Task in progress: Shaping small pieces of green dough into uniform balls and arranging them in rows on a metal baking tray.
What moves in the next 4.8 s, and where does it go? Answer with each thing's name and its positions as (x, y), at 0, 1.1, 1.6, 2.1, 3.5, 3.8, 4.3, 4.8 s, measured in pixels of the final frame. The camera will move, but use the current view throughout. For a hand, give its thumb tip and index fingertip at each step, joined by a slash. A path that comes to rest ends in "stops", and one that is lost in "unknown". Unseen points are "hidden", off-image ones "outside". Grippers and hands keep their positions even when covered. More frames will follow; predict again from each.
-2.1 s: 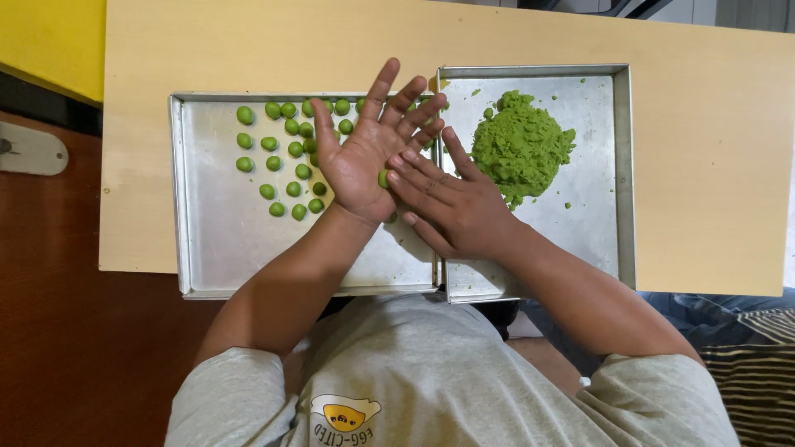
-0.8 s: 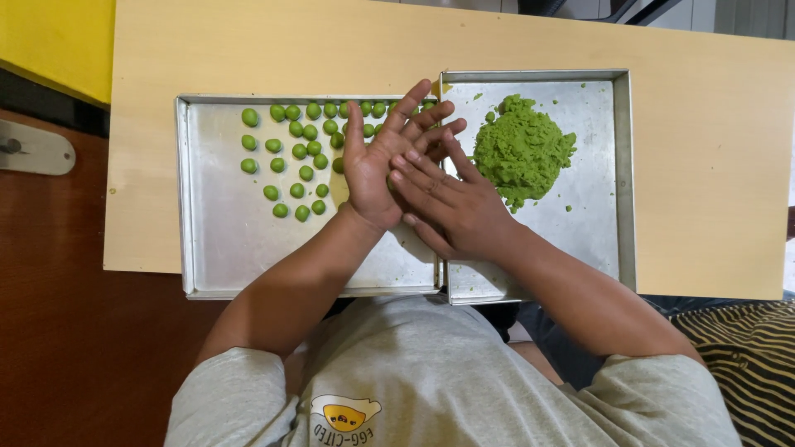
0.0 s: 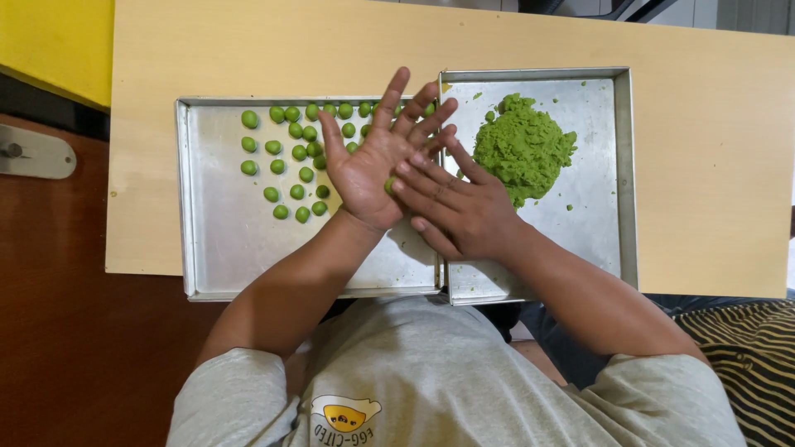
small green dough ball: (390, 185) hidden hidden (440, 182) hidden hidden hidden hidden
left hand: (319, 113)/(406, 71) (358, 114)/(454, 100) (351, 110)/(447, 89) (445, 150)/(460, 134) (389, 175)/(383, 122) (370, 165)/(355, 110) (406, 173)/(400, 112) (455, 168)/(462, 110)
right hand: (413, 216)/(392, 185) (397, 237)/(377, 196) (404, 218)/(391, 171) (433, 183)/(446, 175) (466, 155)/(481, 108) (490, 134)/(514, 93) (517, 114)/(525, 123) (522, 114)/(539, 125)

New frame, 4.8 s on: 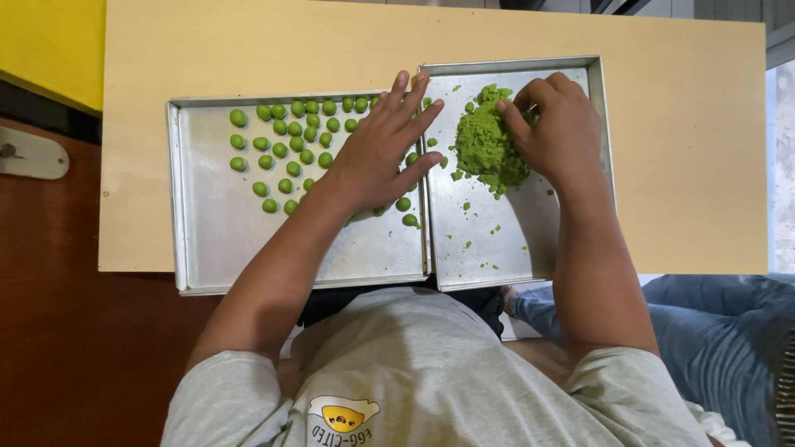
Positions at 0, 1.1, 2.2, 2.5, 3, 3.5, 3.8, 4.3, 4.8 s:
small green dough ball: hidden (565, 123) (436, 132) (436, 133) (448, 126) (426, 137) stops
left hand: (438, 156)/(442, 99) (425, 141)/(428, 105) (415, 138)/(423, 112) (413, 136)/(421, 109) (428, 146)/(427, 121) (424, 145)/(427, 120) (419, 142)/(423, 121) stops
right hand: (502, 103)/(519, 113) (578, 131)/(559, 114) (459, 133)/(434, 116) (441, 138)/(436, 127) (451, 133)/(450, 121) (437, 140)/(424, 129) (436, 136)/(425, 132) (438, 142)/(436, 130) (425, 140)/(419, 135)

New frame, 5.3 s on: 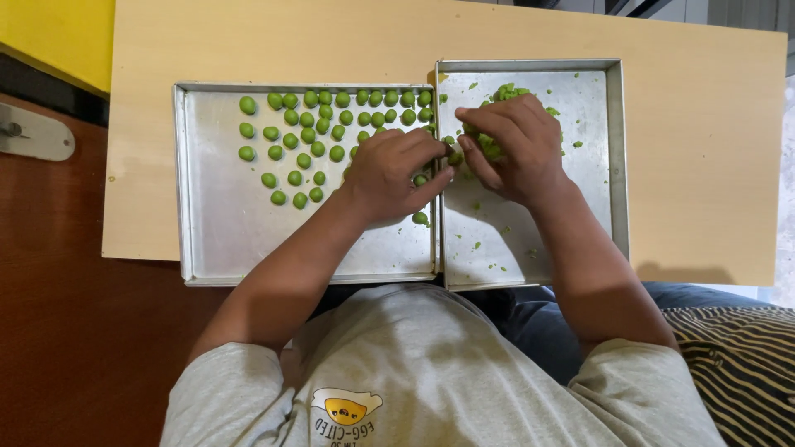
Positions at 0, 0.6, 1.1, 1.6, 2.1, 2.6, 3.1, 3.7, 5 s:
left hand: (454, 168)/(443, 155) (399, 109)/(446, 93) (336, 91)/(417, 63) (312, 95)/(400, 52) (317, 98)/(398, 55) (302, 102)/(384, 57) (291, 103)/(371, 54) (299, 100)/(375, 56) (304, 99)/(374, 61)
right hand: (465, 131)/(460, 116) (434, 146)/(435, 136) (398, 197)/(380, 152) (401, 188)/(389, 133) (396, 196)/(385, 135) (386, 202)/(369, 147) stops

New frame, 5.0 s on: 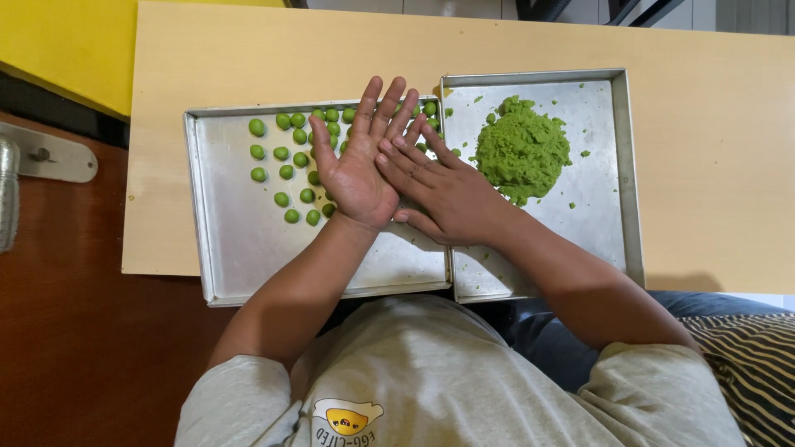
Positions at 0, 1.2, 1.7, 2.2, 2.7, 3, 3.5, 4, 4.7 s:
left hand: (313, 120)/(380, 81) (315, 120)/(380, 81) (308, 122)/(379, 78) (309, 124)/(380, 81) (311, 126)/(382, 83) (308, 127)/(380, 83) (309, 128)/(380, 84) (297, 124)/(365, 75) (311, 118)/(381, 78)
right hand: (392, 219)/(378, 159) (393, 218)/(378, 158) (391, 219)/(375, 160) (391, 218)/(374, 163) (394, 221)/(377, 165) (393, 224)/(375, 170) (392, 225)/(375, 171) (397, 237)/(376, 198) (393, 215)/(371, 192)

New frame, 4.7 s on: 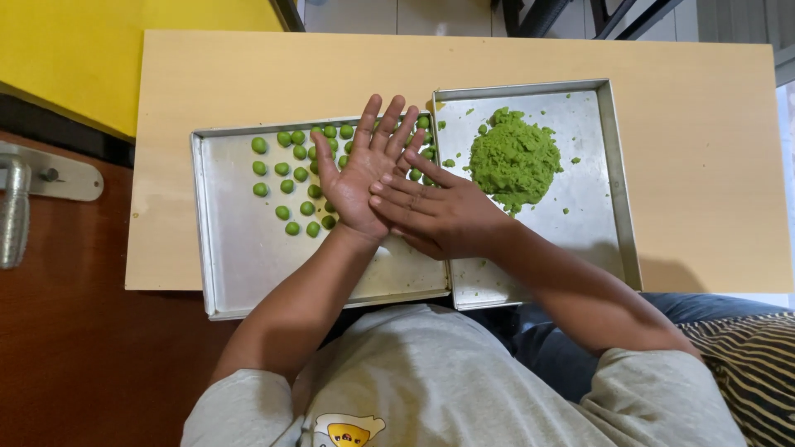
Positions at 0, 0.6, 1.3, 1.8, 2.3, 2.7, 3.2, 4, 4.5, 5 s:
left hand: (311, 137)/(377, 98) (309, 135)/(371, 96) (312, 134)/(376, 95) (306, 133)/(374, 93) (307, 133)/(383, 92) (297, 132)/(371, 84) (305, 132)/(378, 89) (314, 131)/(393, 93) (344, 135)/(430, 109) (346, 133)/(434, 108)
right hand: (391, 227)/(369, 206) (394, 216)/(377, 176) (397, 214)/(381, 183) (397, 230)/(376, 203) (394, 216)/(380, 180) (399, 217)/(381, 175) (393, 254)/(365, 219) (389, 257)/(358, 224) (381, 240)/(358, 192) (383, 231)/(365, 177)

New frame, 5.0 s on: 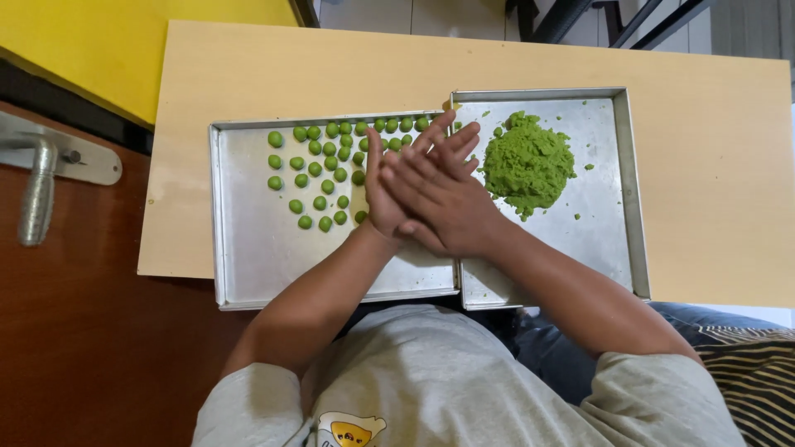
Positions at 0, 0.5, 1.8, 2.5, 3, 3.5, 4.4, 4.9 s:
small green dough ball: hidden (394, 193) (393, 279) stops
small piece of green dough: hidden hidden hidden (461, 160) (453, 145) (451, 148) hidden hidden
left hand: (361, 130)/(448, 107) (337, 124)/(414, 90) (302, 107)/(376, 73) (317, 113)/(392, 85) (432, 138)/(442, 114) (451, 150)/(454, 143) (335, 120)/(409, 89) (287, 125)/(352, 65)
right hand: (394, 228)/(378, 174) (402, 200)/(389, 177) (491, 137)/(508, 105) (476, 157)/(464, 151) (455, 146)/(461, 138) (457, 152)/(455, 139) (393, 232)/(379, 186) (392, 236)/(381, 176)

